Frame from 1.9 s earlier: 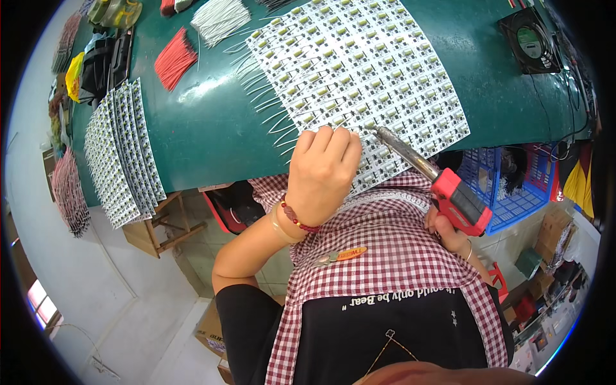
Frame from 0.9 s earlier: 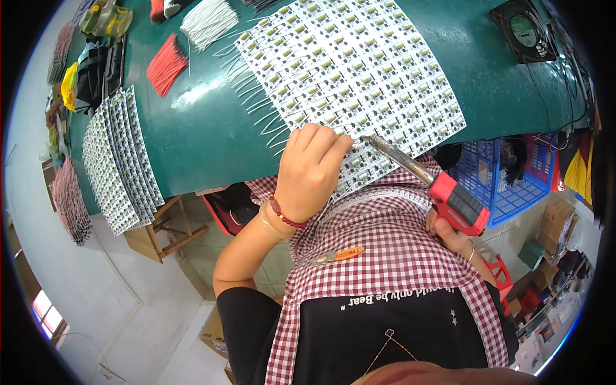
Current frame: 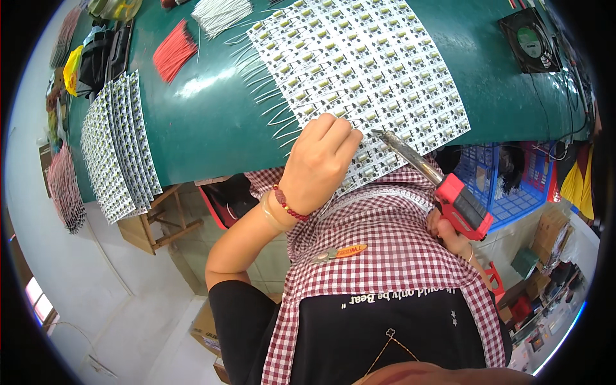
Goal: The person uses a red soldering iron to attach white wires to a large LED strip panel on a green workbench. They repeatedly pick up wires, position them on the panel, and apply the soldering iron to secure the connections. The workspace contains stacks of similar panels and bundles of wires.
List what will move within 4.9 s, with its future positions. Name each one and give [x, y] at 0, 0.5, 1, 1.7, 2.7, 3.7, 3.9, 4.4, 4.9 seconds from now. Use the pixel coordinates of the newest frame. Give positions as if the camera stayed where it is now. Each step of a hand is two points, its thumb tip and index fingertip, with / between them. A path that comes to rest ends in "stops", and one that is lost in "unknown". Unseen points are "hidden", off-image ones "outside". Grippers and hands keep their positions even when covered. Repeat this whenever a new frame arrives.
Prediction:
red soldering gun: [452, 193] [481, 174] [494, 146] [486, 134] [486, 133] [492, 129] [495, 133] [498, 144] [459, 143]
small bunch of short white wires: hidden hidden [258, 171] [255, 152] [270, 142] [274, 142] [271, 145] [267, 166] [413, 190]
left hand: [339, 147]/[357, 136] [357, 146]/[357, 141] [255, 173]/[256, 169] [258, 156]/[257, 151] [270, 147]/[270, 145] [268, 150]/[264, 148] [265, 151]/[264, 148] [267, 170]/[267, 166] [401, 197]/[404, 192]
right hand: [432, 225]/[430, 225] [470, 210]/[466, 177] [484, 174]/[473, 145] [475, 166]/[467, 133] [476, 164]/[468, 131] [481, 156]/[473, 126] [484, 160]/[477, 130] [485, 172]/[473, 138] [417, 189]/[434, 150]

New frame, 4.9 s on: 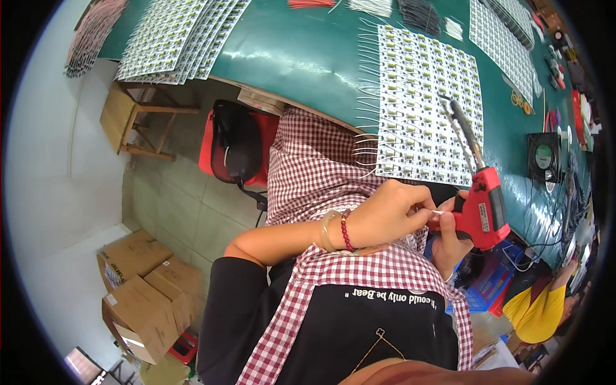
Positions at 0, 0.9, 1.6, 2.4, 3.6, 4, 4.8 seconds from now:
red soldering gun: [484, 191] [465, 199] [470, 205] [441, 230] [437, 241] stops
small bunch of short white wires: [436, 212] [428, 214] [408, 150] [413, 150] [412, 157] hidden hidden
left hand: [428, 211]/[430, 210] [420, 213]/[427, 208] [394, 160]/[407, 155] stops
right hand: [439, 213]/[462, 190] [423, 222]/[446, 197] [452, 230]/[449, 212] [420, 251]/[423, 241] [414, 260]/[415, 253] [405, 264]/[409, 258] [409, 262]/[413, 254]

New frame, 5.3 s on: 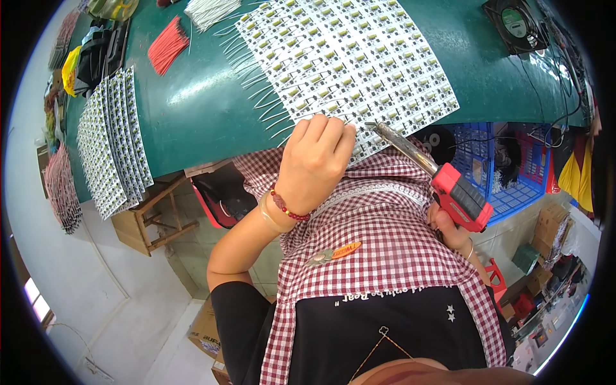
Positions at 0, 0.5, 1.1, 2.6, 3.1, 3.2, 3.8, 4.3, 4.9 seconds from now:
red soldering gun: [449, 183] [446, 185] [439, 188] [443, 196] [443, 196] [440, 195] [461, 172] [458, 187] [436, 189]
left hand: [337, 143]/[351, 128] [340, 152]/[354, 136] [340, 151]/[353, 137] [342, 151]/[353, 143] [341, 151]/[356, 142] [341, 151]/[356, 142] [343, 155]/[354, 142] [346, 159]/[350, 156] [347, 158]/[352, 153]
right hand: [432, 215]/[429, 216] [429, 218]/[427, 213] [424, 219]/[425, 210] [427, 227]/[427, 219] [426, 228]/[427, 224] [426, 226]/[427, 222] [447, 202]/[440, 211] [445, 215]/[438, 205] [423, 216]/[424, 212]

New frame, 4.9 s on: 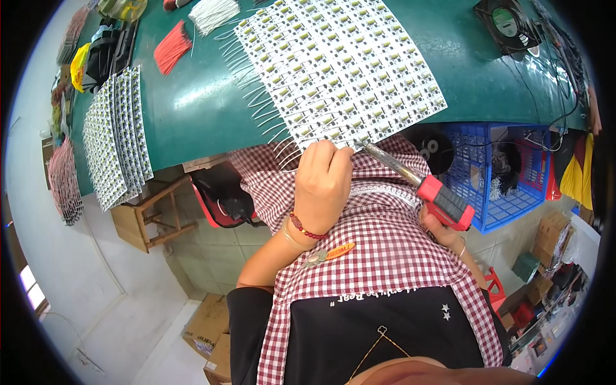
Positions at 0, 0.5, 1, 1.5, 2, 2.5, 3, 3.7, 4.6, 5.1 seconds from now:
red soldering gun: [434, 192] [433, 195] [454, 188] [512, 93] [473, 87] [478, 80] [522, 102] [523, 97] [468, 95] [465, 112]
large white LED circuit panel: [338, 69] [338, 69] [338, 69] [337, 65] [317, 73] [330, 75] stops
small bunch of short white wires: hidden hidden hidden hidden hidden hidden outside outside [435, 142] hidden
left hand: [342, 157]/[347, 153] [343, 158]/[348, 154] [345, 158]/[349, 154] [348, 167]/[338, 127] [323, 183]/[316, 152] [320, 72]/[316, 42] outside outside [422, 150]/[418, 156] [404, 134]/[396, 137]
right hand: [421, 219]/[422, 215] [422, 222]/[424, 214] [440, 216]/[434, 204] [506, 123]/[486, 96] [467, 116]/[450, 96] [477, 108]/[459, 90] [513, 126]/[501, 103] [514, 122]/[503, 100] [456, 154]/[446, 130] [453, 171]/[459, 118]

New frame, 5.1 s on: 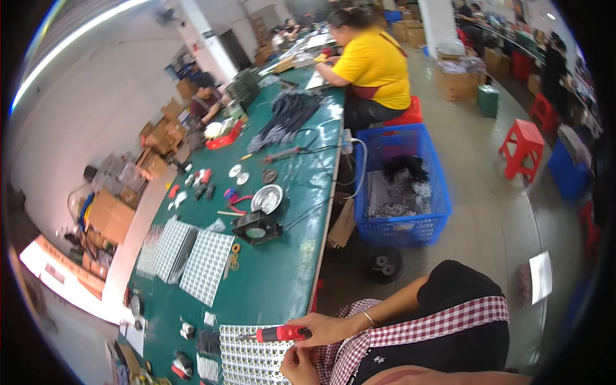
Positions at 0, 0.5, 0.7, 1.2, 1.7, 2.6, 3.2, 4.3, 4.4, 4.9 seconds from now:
red soldering gun: [274, 334] [276, 341] [280, 348] [288, 359] [284, 356] [285, 348] [288, 346] [291, 334] [289, 325] [282, 319]
small bunch of short white wires: hidden hidden hidden [310, 365] [306, 363] [304, 357] [306, 359] [314, 377] [325, 379] [326, 370]
left hand: [297, 348]/[302, 348] [299, 352]/[305, 352] [306, 357]/[307, 356] [312, 365]/[314, 363] [307, 363]/[309, 361] [308, 361]/[310, 361] [308, 363]/[309, 361] [313, 379]/[312, 376] [320, 381]/[320, 379] [319, 373]/[321, 372]
right hand: [298, 348]/[282, 333] [302, 351]/[281, 335] [307, 355]/[291, 339] [311, 364]/[294, 352] [308, 360]/[289, 349] [304, 357]/[296, 347] [306, 357]/[297, 348] [304, 353]/[297, 345] [300, 347]/[290, 337] [293, 340]/[281, 325]

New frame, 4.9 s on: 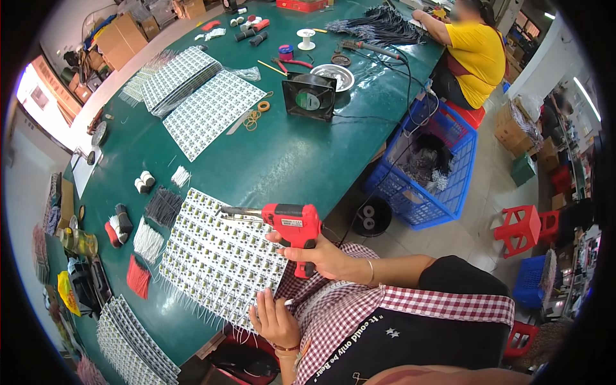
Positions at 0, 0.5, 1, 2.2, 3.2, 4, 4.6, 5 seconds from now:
red soldering gun: [285, 219] [282, 236] [275, 265] [261, 277] [304, 218] [262, 277] [262, 286] [261, 278]
small bunch of short white wires: [288, 302] [284, 309] [283, 303] [273, 297] hidden hidden hidden hidden
left hand: [279, 303]/[281, 302] [277, 312]/[277, 305] [282, 306]/[282, 303] [275, 298]/[277, 295] [277, 259]/[278, 258] [282, 291]/[286, 291] [285, 297]/[289, 294] [281, 298]/[285, 296]
right hand: [285, 253]/[275, 225] [290, 268]/[281, 256] [291, 297]/[282, 283] [286, 295]/[271, 271] [304, 251]/[303, 224] [285, 295]/[271, 270] [286, 300]/[269, 278] [285, 296]/[269, 272]

